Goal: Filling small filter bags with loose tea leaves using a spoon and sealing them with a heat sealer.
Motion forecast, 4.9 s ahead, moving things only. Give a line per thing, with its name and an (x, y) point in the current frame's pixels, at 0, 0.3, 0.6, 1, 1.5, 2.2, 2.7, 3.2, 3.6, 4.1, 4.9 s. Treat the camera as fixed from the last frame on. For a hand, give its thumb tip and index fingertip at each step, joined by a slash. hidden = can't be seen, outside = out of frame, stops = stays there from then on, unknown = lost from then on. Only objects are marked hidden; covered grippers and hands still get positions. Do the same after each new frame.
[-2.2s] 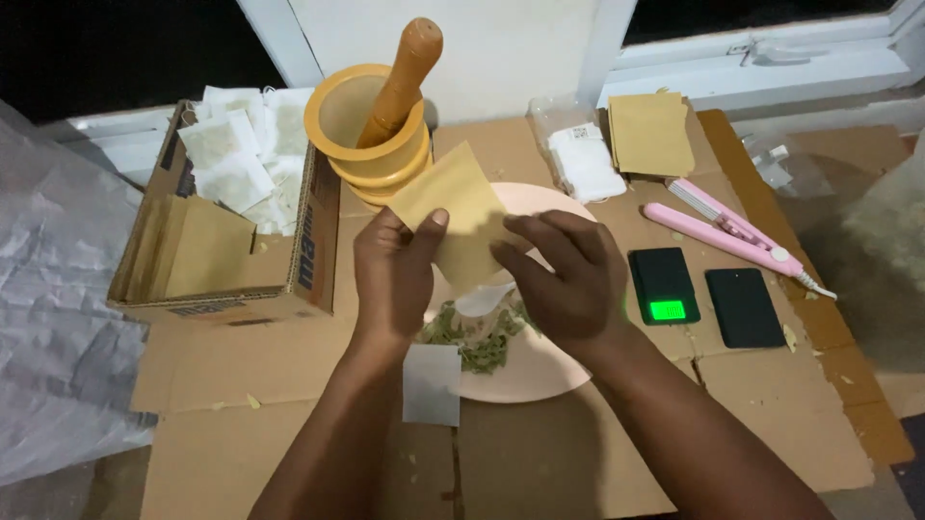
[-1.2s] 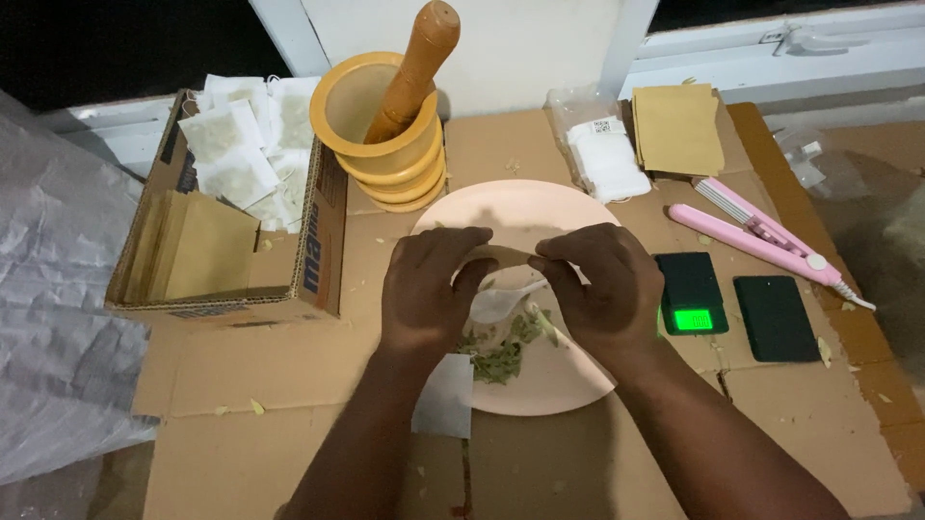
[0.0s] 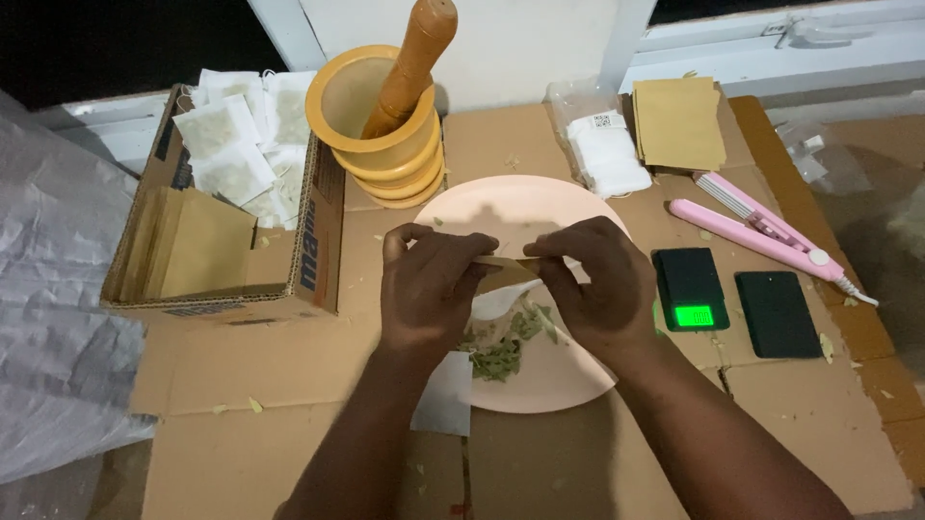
brown kraft paper pouch: (503, 264) (503, 263) (500, 261) (505, 246) (496, 260) (493, 287) (461, 271) (435, 253) (436, 254) (451, 255) (456, 257)
white filled tea filter bag: (442, 393) (442, 393) (442, 393) (442, 393) (442, 393) (442, 393) (442, 393) (439, 392) (466, 374) (548, 255) (542, 260)
left hand: (487, 260)/(490, 242) (486, 257)/(488, 237) (484, 259)/(489, 238) (486, 255)/(481, 212) (446, 254)/(460, 224) (474, 321)/(521, 233) (454, 317)/(473, 223) (444, 286)/(444, 204) (443, 288)/(442, 211) (446, 297)/(456, 211) (446, 295)/(458, 211)
right hand: (538, 251)/(541, 243) (533, 251)/(535, 269) (522, 259)/(530, 265) (540, 246)/(548, 259) (528, 267)/(523, 263) (514, 262)/(518, 282) (549, 264)/(524, 267) (431, 386)/(424, 340) (477, 375)/(458, 356) (568, 241)/(561, 231) (562, 249)/(555, 238)

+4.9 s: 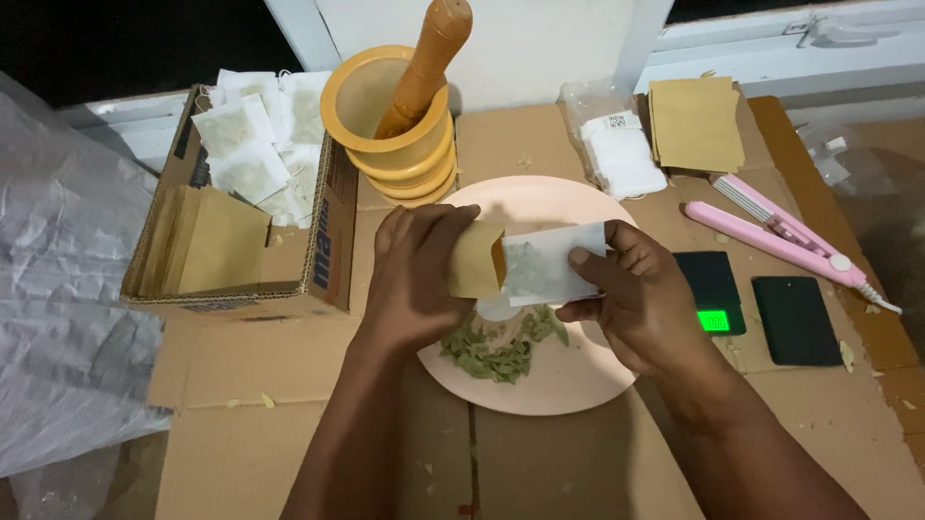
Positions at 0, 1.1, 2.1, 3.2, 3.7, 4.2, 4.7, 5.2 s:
brown kraft paper pouch: (468, 259) (485, 267) (496, 271) (511, 278) (527, 292) (502, 279) (510, 295) (522, 322)
white filled tea filter bag: (555, 263) (565, 264) (553, 273) (556, 283) hidden hidden hidden hidden
left hand: (458, 296)/(471, 212) (473, 309)/(494, 220) (474, 312)/(501, 221) (494, 311)/(521, 230) (501, 330)/(540, 244) (491, 318)/(514, 227) (498, 346)/(532, 244) (517, 368)/(555, 283)
right hand: (575, 252)/(569, 241) (552, 262)/(563, 245) (545, 271)/(557, 262) (544, 281)/(560, 271) (552, 304)/(548, 273) (566, 276)/(561, 230) (543, 286)/(541, 301) (549, 309)/(581, 340)

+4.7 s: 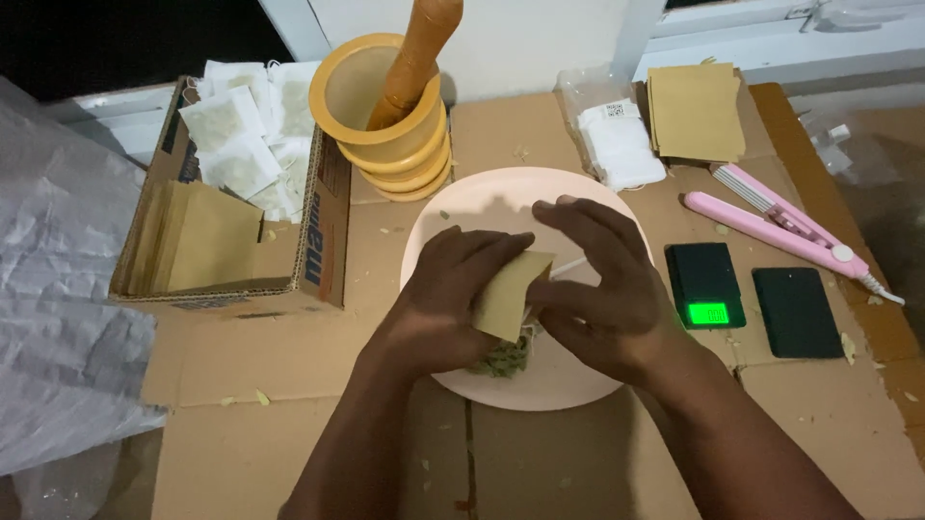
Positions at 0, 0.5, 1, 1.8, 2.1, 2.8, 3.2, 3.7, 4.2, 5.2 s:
brown kraft paper pouch: (504, 290) (517, 318) (528, 257) (473, 274) (474, 276) (480, 277) stops
left hand: (492, 342)/(526, 237) (512, 365)/(550, 277) (426, 243)/(398, 174) (446, 252)/(435, 195) (447, 247)/(441, 195) (453, 242)/(453, 202) (476, 257)/(442, 189) (439, 241)/(443, 195) (428, 239)/(451, 198) (409, 233)/(454, 202)
right hand: (537, 281)/(535, 296) (544, 305)/(577, 336) (552, 280)/(589, 192) (516, 302)/(509, 279) (522, 313)/(506, 281) (521, 315)/(502, 261) (533, 312)/(528, 234) (533, 317)/(531, 229) (517, 300)/(531, 230) (535, 305)/(527, 233)

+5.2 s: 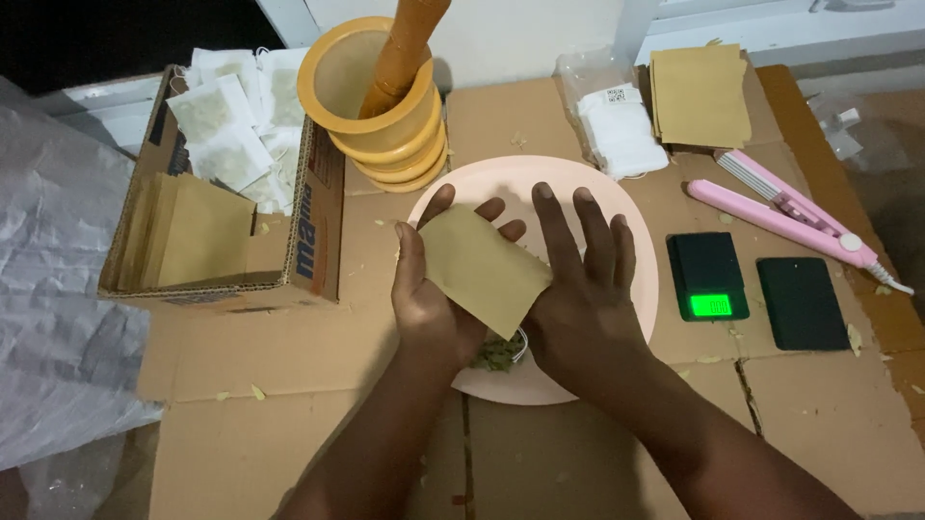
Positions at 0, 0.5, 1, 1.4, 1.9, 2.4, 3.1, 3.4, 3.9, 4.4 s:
brown kraft paper pouch: (478, 269) (477, 266) (445, 250) (459, 256) (469, 263) (464, 257) stops
left hand: (401, 225)/(449, 193) (390, 219)/(446, 192) (353, 216)/(410, 182) (365, 225)/(425, 185) (378, 227)/(444, 195) (375, 223)/(436, 193) (374, 220)/(434, 198) (371, 220)/(432, 196) (376, 218)/(436, 197) (368, 217)/(429, 194)
right hand: (533, 299)/(524, 225) (530, 286)/(529, 279) (512, 328)/(521, 296) (523, 292)/(531, 279) (531, 272)/(530, 281) (550, 274)/(542, 279) (523, 297)/(506, 273) (520, 288)/(506, 265) (516, 288)/(507, 263) (523, 284)/(512, 262)

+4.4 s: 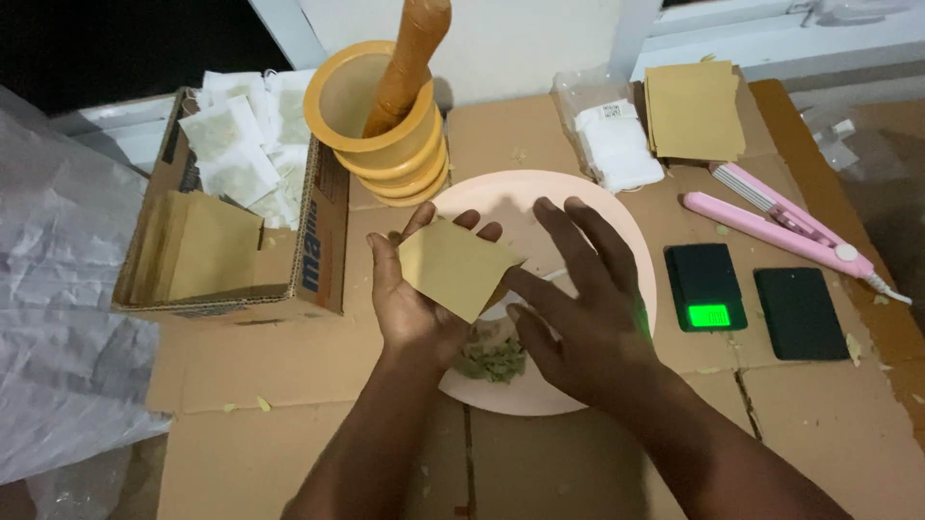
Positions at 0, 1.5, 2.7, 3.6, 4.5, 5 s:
brown kraft paper pouch: (457, 267) (520, 285) (516, 275) (510, 261) (537, 279) (527, 275)
pink heat sealer: (779, 225) (779, 225) (779, 225) (779, 225) (799, 225) (814, 212)
left hand: (370, 232)/(429, 209) (501, 250)/(512, 261) (504, 252)/(512, 261) (485, 253)/(493, 265) (524, 272)/(523, 287) (511, 266)/(514, 278)
right hand: (519, 297)/(508, 274) (551, 273)/(565, 228) (548, 261)/(550, 259) (615, 213)/(619, 188) (777, 254)/(795, 246) (784, 233)/(797, 213)

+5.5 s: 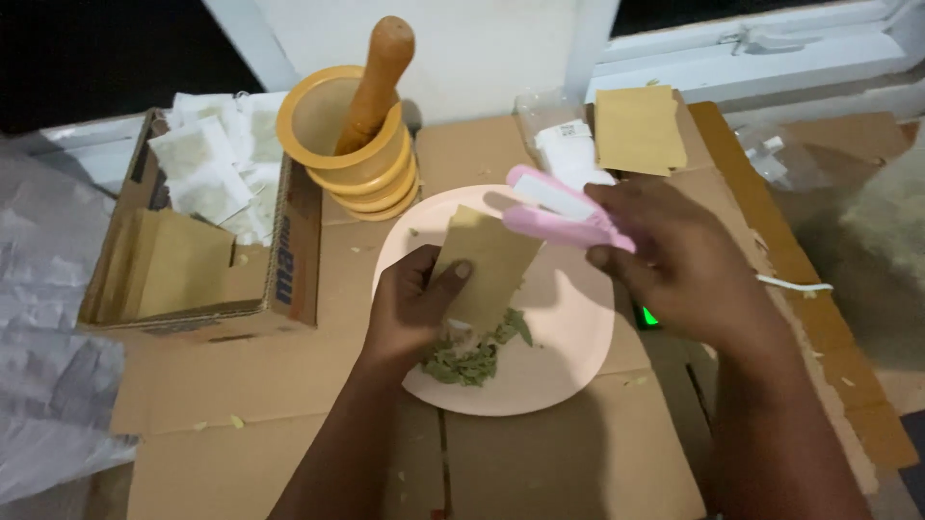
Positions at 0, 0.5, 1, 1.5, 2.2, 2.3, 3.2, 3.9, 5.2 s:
brown kraft paper pouch: (481, 269) (482, 273) (491, 277) stops
pink heat sealer: (600, 224) (553, 253) (559, 251) stops
left hand: (466, 264)/(475, 267) (467, 267)/(467, 280) (474, 272)/(466, 290) (476, 271)/(463, 294) (480, 274)/(462, 298) (480, 273)/(459, 298) (476, 272)/(450, 294) (480, 273)/(465, 294) (483, 275)/(475, 293)
right hand: (595, 255)/(587, 195) (551, 274)/(549, 228) (552, 275)/(548, 232) stops

